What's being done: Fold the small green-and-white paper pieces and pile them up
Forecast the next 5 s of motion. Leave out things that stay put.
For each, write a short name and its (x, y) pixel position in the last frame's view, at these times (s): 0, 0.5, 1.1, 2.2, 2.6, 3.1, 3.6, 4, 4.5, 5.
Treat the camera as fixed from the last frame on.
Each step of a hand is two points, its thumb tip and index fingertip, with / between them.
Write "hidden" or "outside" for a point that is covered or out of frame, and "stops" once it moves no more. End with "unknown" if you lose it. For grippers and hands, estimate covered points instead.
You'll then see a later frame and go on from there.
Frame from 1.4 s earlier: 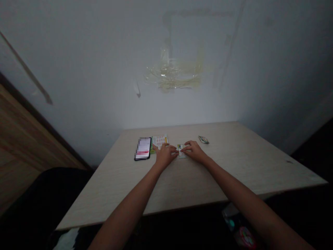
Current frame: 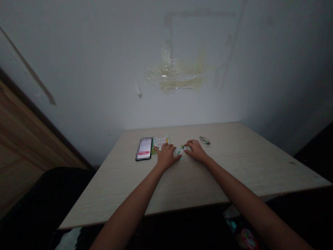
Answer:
right hand: (185, 151)/(184, 146) (185, 149)/(184, 143) (186, 147)/(186, 146) (187, 151)/(186, 150) (187, 151)/(186, 150) (188, 151)/(188, 152) (188, 152)/(188, 153) (188, 152)/(186, 153) (187, 152)/(184, 152) (187, 153)/(184, 153)

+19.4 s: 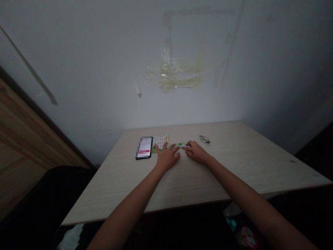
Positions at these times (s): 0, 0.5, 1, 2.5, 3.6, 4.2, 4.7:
right hand: (186, 152)/(181, 147) (186, 152)/(181, 148) (186, 152)/(181, 148) (192, 146)/(190, 147) (188, 149)/(184, 148) (188, 151)/(182, 151) (190, 148)/(185, 144)

